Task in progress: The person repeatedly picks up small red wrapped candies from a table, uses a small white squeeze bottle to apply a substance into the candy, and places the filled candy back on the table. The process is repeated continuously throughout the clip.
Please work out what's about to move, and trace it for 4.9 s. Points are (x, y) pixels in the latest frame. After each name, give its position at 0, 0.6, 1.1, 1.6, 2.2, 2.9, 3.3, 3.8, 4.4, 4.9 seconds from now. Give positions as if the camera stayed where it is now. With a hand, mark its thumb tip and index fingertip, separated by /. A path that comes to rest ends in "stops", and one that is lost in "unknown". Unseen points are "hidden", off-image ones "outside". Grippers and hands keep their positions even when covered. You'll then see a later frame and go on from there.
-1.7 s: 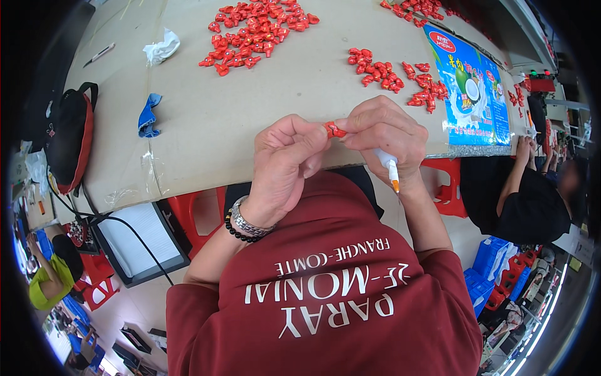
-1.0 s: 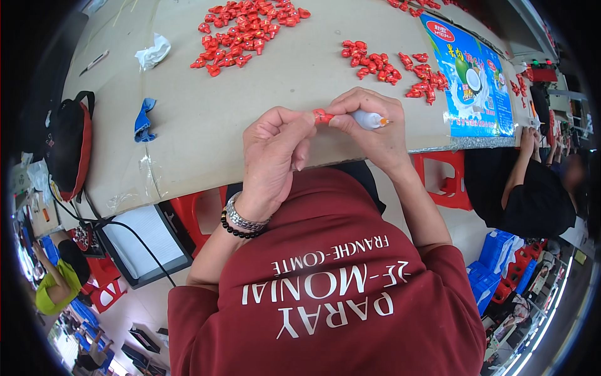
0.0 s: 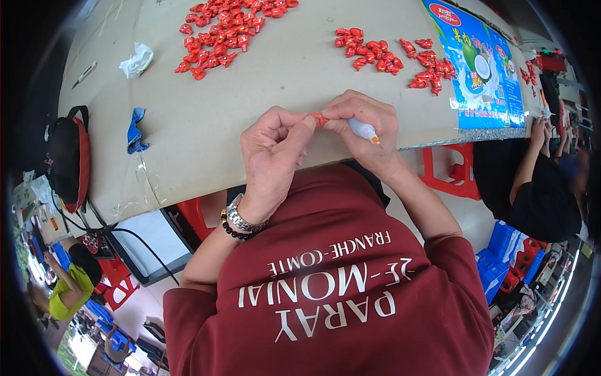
white squeeze bottle with orange needle tip: (362, 129) (363, 122) (378, 124) (386, 133) (384, 138) (375, 123) (371, 114) (370, 116) (372, 119) (468, 94)
small red candy-like piece: (317, 118) (317, 111) (332, 124) (333, 131) (334, 134) (327, 126) (325, 122) (327, 127) (325, 130) (453, 82)
left hand: (309, 122)/(309, 126) (308, 117)/(307, 114) (317, 128)/(311, 111) (322, 134)/(322, 119) (324, 138)/(326, 124) (322, 132)/(324, 119) (317, 128)/(318, 117) (312, 127)/(315, 119) (314, 129)/(316, 121) (311, 126)/(298, 99)
right hand: (324, 121)/(329, 115) (326, 116)/(330, 108) (338, 123)/(340, 109) (342, 130)/(345, 118) (337, 134)/(343, 126) (335, 124)/(340, 120) (333, 120)/(336, 115) (333, 123)/(333, 117) (333, 125)/(334, 122) (440, 78)/(444, 71)

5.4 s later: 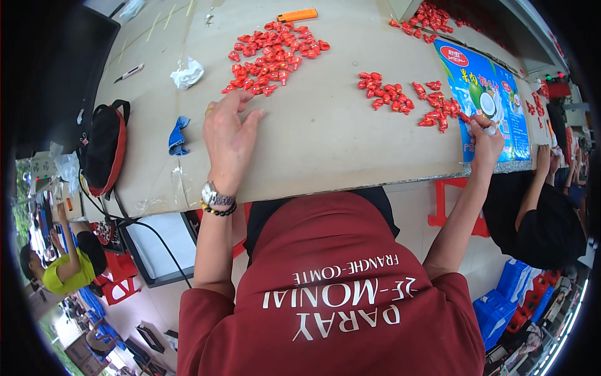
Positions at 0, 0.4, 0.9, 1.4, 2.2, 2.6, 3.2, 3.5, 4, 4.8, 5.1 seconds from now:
white squeeze bottle with orange needle tip: (488, 130) (497, 133) (409, 134) (398, 141) (392, 149) (388, 151) (384, 153) (386, 153) (384, 151) (385, 154) (387, 156)
small red candy-like piece: (269, 90) (269, 88) (318, 127) (330, 141) (320, 138) (324, 141) (325, 141) (326, 141) (324, 139) (319, 142) (315, 140)
left hand: (260, 111)/(251, 96) (272, 93)/(265, 85) (311, 120)/(320, 125) (314, 129)/(331, 139) (299, 132)/(324, 132) (309, 137)/(329, 140) unknown
right hand: (473, 121)/(476, 116) (478, 121)/(482, 113) (395, 146)/(404, 112) (385, 154)/(388, 125) (397, 155)/(399, 143) (396, 159)/(394, 144) (388, 160)/(388, 147) (392, 161)/(392, 148) (387, 157)/(390, 146) (392, 160)/(390, 148) (397, 162)/(392, 151)

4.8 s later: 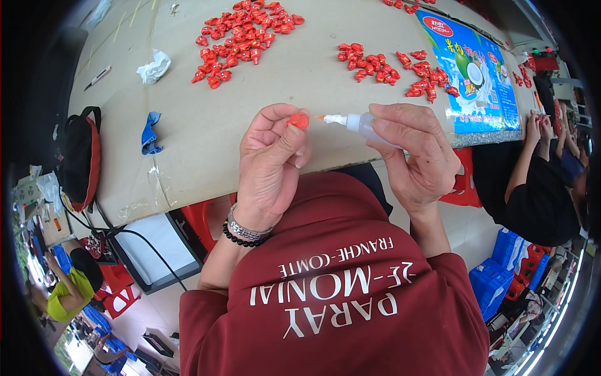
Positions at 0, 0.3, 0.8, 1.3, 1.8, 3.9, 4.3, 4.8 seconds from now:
white squeeze bottle with orange needle tip: (374, 128) (376, 130) (377, 128) (408, 52) (346, 53) (365, 162) (366, 160) (372, 155)
small red candy-like piece: (299, 121) (294, 119) (288, 121) (281, 116) (291, 123) (308, 125) (308, 128) (316, 130)
left hand: (296, 128)/(292, 108) (292, 128)/(286, 108) (284, 129)/(278, 109) (269, 120)/(283, 106) (275, 124)/(293, 114) (307, 133)/(304, 119) (310, 139)/(302, 124) (316, 139)/(310, 123)
right hand: (382, 134)/(380, 121) (387, 136)/(382, 124) (387, 131)/(392, 113) (376, 57)/(381, 41) (349, 56)/(347, 48) (333, 133)/(334, 124) (332, 138)/(333, 128) (336, 140)/(339, 130)

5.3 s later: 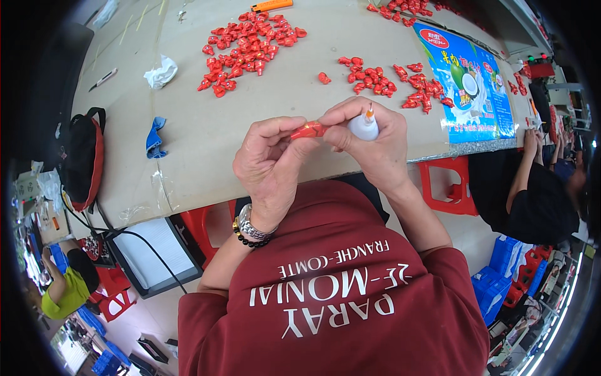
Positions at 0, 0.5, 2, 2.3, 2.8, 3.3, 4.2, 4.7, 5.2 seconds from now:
white squeeze bottle with orange needle tip: (363, 127) (360, 136) (327, 146) (330, 144) (351, 141) (370, 141) (372, 139) (477, 113) (484, 116)
small red candy-like piece: (304, 132) (313, 128) (291, 135) (293, 135) (314, 128) (318, 137) (323, 139) (464, 96) (455, 95)
small rounded red piece: (319, 129) (321, 128) hidden hidden hidden (332, 134) (336, 138) (472, 101) (459, 98)
left hand: (310, 136)/(293, 118) (307, 135)/(307, 123) (291, 134)/(295, 129) (295, 134)/(297, 129) (305, 133)/(306, 124) (317, 141)/(315, 130) (325, 148)/(317, 121) (234, 114)/(222, 102) (220, 99)/(220, 86)
right hand: (324, 133)/(326, 122) (327, 131)/(332, 124) (317, 141)/(321, 137) (319, 139)/(325, 138) (333, 134)/(332, 126) (332, 139)/(340, 126) (341, 139)/(345, 129) (465, 105)/(469, 103) (470, 107)/(476, 98)

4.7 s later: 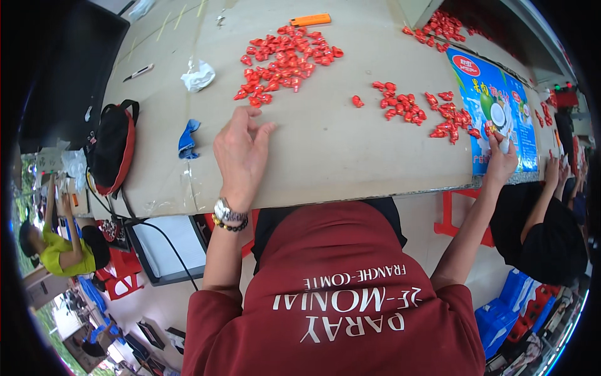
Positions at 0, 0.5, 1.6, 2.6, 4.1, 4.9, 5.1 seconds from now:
white squeeze bottle with orange needle tip: (502, 144) (509, 147) (414, 152) (407, 175) (398, 179) stops
small rounded red piece: (496, 135) (484, 130) stops
small red candy-like piece: (255, 102) (256, 103) (329, 145) (332, 149) (335, 159) stops
left hand: (267, 126)/(257, 113) (255, 110)/(256, 97) (313, 138)/(325, 145) (322, 151)/(333, 142) (327, 156)/(335, 145) (325, 154)/(329, 143) (325, 155)/(327, 142)
right hand: (491, 135)/(495, 132) (496, 137)/(502, 129) (402, 160)/(427, 141) (395, 185)/(418, 171) (385, 186)/(408, 173) stops

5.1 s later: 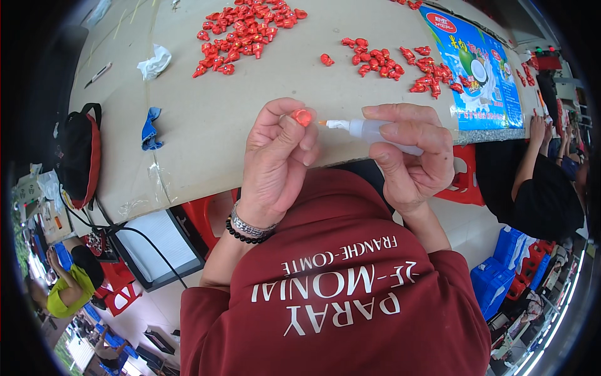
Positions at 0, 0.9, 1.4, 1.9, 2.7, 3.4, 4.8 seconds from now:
white squeeze bottle with orange needle tip: (380, 133) (382, 128) (419, 85) (353, 45) (357, 110) (348, 140) (356, 124)
small red candy-like piece: (302, 118) (302, 116) (298, 114) (282, 115) (282, 115) (289, 120) (301, 116)
small rounded red piece: hidden hidden hidden hidden (304, 102) (299, 119) (311, 118)
left hand: (295, 118)/(296, 104) (289, 116)/(302, 105) (281, 114)/(301, 107) (269, 117)/(284, 108) (273, 118)/(279, 106) (285, 125)/(288, 113) (295, 118)/(303, 115)
right hand: (368, 141)/(391, 125) (370, 136)/(396, 120) (407, 96)/(423, 66) (347, 51)/(352, 44) (311, 108)/(324, 99) (306, 132)/(314, 121) (315, 126)/(325, 116)

